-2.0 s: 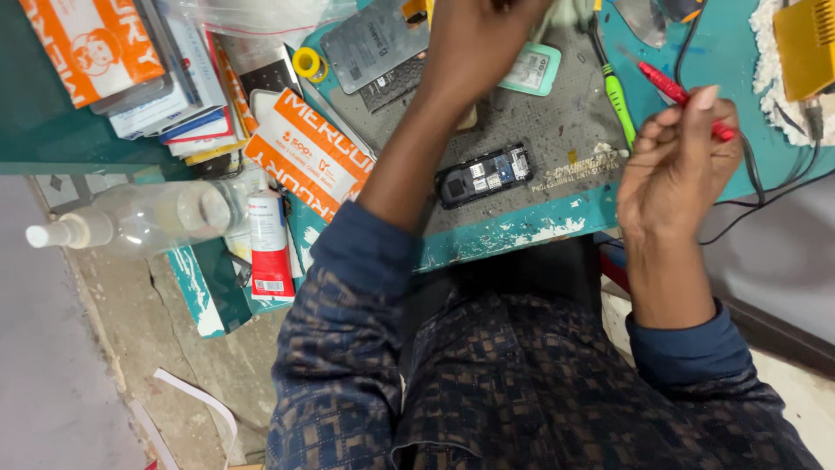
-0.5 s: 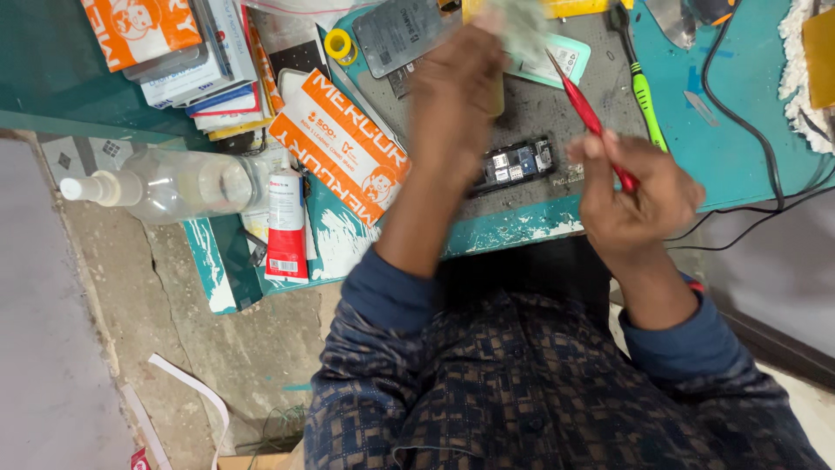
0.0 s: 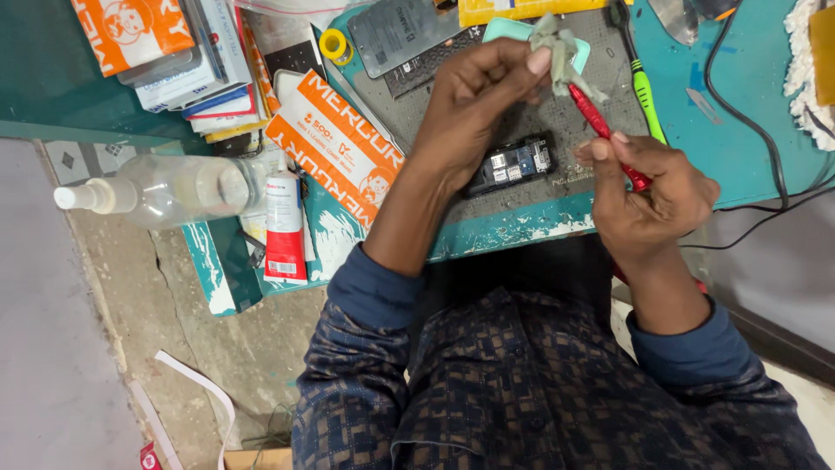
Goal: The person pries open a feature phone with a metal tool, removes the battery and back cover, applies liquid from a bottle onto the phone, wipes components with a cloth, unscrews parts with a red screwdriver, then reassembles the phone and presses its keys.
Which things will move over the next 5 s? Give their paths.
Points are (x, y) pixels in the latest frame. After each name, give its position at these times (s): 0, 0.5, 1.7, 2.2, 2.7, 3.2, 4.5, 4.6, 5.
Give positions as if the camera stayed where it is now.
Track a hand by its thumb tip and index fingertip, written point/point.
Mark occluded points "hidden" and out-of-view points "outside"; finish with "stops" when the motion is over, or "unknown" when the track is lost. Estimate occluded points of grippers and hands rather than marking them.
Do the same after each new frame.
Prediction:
red screwdriver: (603, 128) (666, 138) (646, 170) (636, 185) (588, 199) (585, 199) (525, 178) stops
left hand: (540, 64)/(546, 73) (430, 25)/(408, 34) (422, 125)/(408, 127) (451, 188)/(431, 173) (492, 224)/(483, 205) (496, 226)/(487, 205) (500, 201)/(468, 163) stops
right hand: (597, 132)/(618, 147) (677, 161)/(691, 163) (656, 186)/(659, 183) (638, 188)/(679, 163) (589, 200)/(652, 179) (583, 201)/(646, 180) (516, 185)/(536, 166) stops

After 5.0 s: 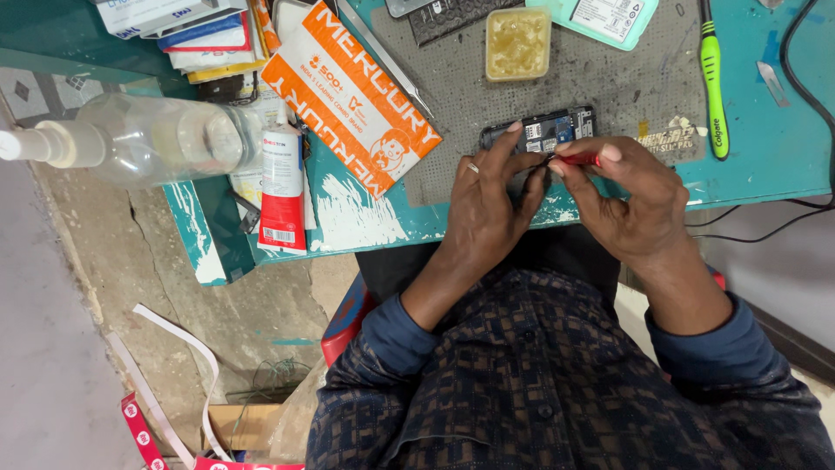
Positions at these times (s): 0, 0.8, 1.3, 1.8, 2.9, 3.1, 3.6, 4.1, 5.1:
red screwdriver: (579, 159) (559, 154) hidden hidden hidden (554, 170) (553, 167) (680, 80) (680, 80)
black feature phone: (538, 134) (540, 128) (545, 130) (538, 132) (538, 137) (543, 137) (546, 137) (544, 139) (540, 178)
left hand: (540, 174)/(511, 131) (536, 171)/(514, 118) (532, 172)/(511, 115) (527, 178)/(504, 114) (527, 176)/(500, 113) (527, 179)/(506, 114) (533, 171)/(514, 107) (528, 174)/(510, 110) (514, 200)/(513, 171)
right hand: (559, 167)/(603, 145) (549, 175)/(577, 140) (551, 182)/(574, 154) (535, 191)/(553, 165) (533, 180)/(560, 170) (541, 182)/(569, 182) (546, 179)/(570, 172) (674, 99)/(741, 33) (591, 185)/(610, 168)

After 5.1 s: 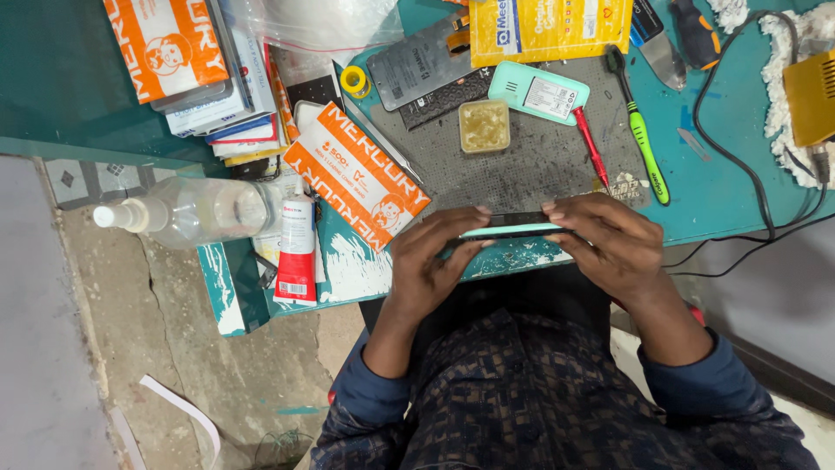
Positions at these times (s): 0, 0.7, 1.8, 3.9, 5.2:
black feature phone: (509, 226) (507, 224) (455, 224) (455, 243) (458, 235)
dark brown glue cleaner bottle: hidden hidden hidden (662, 3) (607, 189)
left hand: (486, 243)/(481, 220) (468, 238)/(452, 257) (404, 186)/(453, 187) (382, 238)/(451, 210) (391, 235)/(450, 210)
right hand: (548, 229)/(558, 214) (551, 237)/(551, 232) (533, 253)/(533, 239) (652, 9)/outside (568, 238)/(540, 226)

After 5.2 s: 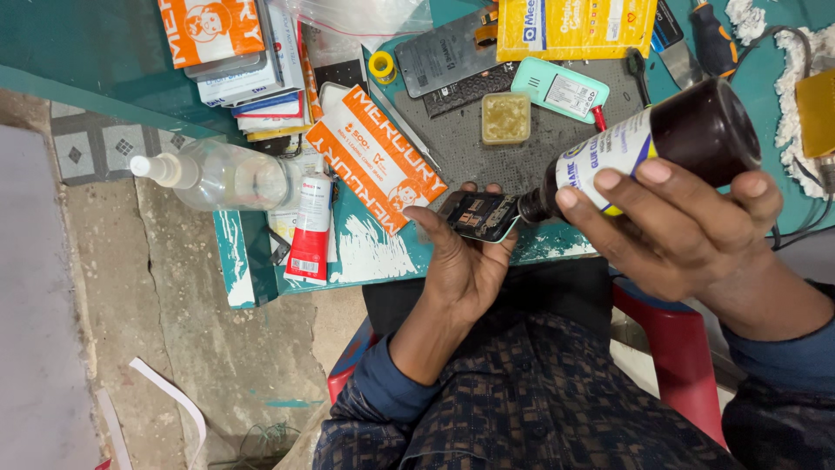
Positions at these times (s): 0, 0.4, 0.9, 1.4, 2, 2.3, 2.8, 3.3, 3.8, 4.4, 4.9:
dark brown glue cleaner bottle: (648, 148) (653, 149) (684, 132) (677, 128) hidden hidden hidden hidden hidden hidden hidden
green and black toothbrush: (641, 81) (641, 81) (641, 81) (641, 81) (641, 81) (641, 81) (674, 98) (543, 211) (563, 201) (537, 218) (552, 209)
left hand: (414, 210)/(471, 192) (415, 208)/(472, 191) (417, 206)/(474, 189) (422, 205)/(474, 188) (415, 200)/(468, 186) (411, 200)/(473, 188) (423, 177)/(478, 181) (435, 182)/(463, 181) (437, 181)/(462, 182) (444, 196)/(463, 184) (445, 194)/(470, 185)
right hand: (591, 216)/(566, 201) (595, 215)/(564, 200) (606, 200)/(586, 183) (596, 197)/(575, 183) unknown

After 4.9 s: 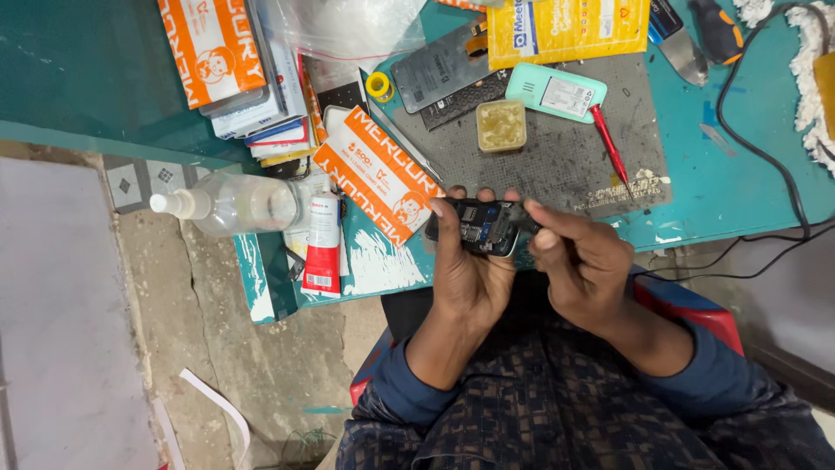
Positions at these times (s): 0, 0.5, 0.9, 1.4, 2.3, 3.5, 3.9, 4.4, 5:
black feature phone: (474, 226) (473, 228) (463, 230) (461, 231) (472, 232) (458, 217) stops
left hand: (436, 208)/(461, 197) (441, 208)/(460, 196) (417, 214)/(446, 198) (424, 214)/(445, 199) (438, 217)/(453, 200) (457, 181)/(452, 183) (450, 177)/(449, 179) (450, 182)/(448, 181) (456, 182)/(451, 181)
right hand: (542, 235)/(533, 206) (526, 239)/(520, 217) (572, 208)/(571, 178) (532, 247)/(521, 231) (534, 249)/(530, 230) (513, 236)/(510, 221) (506, 237)/(504, 222) (533, 244)/(533, 222) (514, 228)/(515, 215)

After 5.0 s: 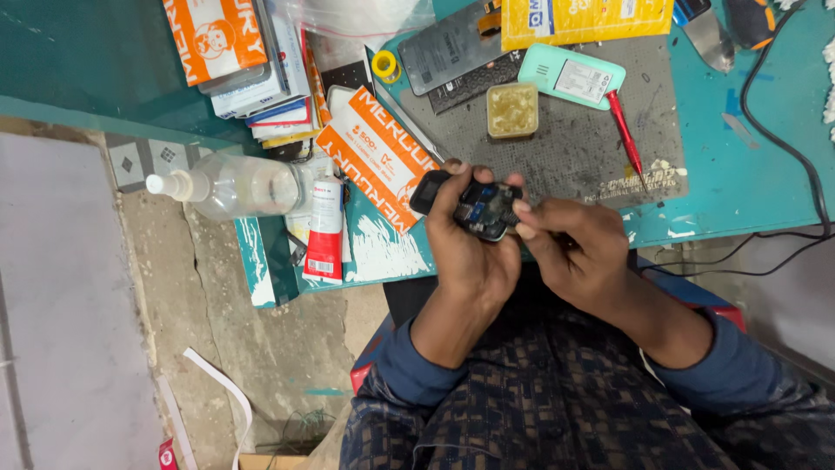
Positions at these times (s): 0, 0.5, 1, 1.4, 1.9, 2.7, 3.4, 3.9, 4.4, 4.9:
black feature phone: (467, 204) (458, 211) (460, 209) (460, 207) (464, 207) (502, 198) (497, 192) (484, 196) (477, 194) (467, 202)
green and black toothbrush: (548, 212) (571, 204) (636, 198) (635, 189) (633, 179) (576, 227) (572, 190) (550, 198) (585, 181) (641, 217)
left hand: (464, 169)/(459, 168) (423, 161)/(449, 171) (421, 160)/(459, 170) (431, 160)/(458, 170) (437, 159)/(463, 169) (462, 175)/(477, 164) (461, 167)/(480, 152) (458, 173)/(471, 165) (441, 166)/(461, 154) (437, 179)/(447, 161)
right hand: (523, 218)/(525, 205) (577, 214)/(580, 190) (534, 259)/(529, 249) (534, 254)/(534, 241) (533, 241)/(537, 229) (588, 202)/(576, 182) (578, 200)/(577, 176) (558, 209)/(554, 192) (585, 193)/(596, 174) (583, 207)/(584, 195)

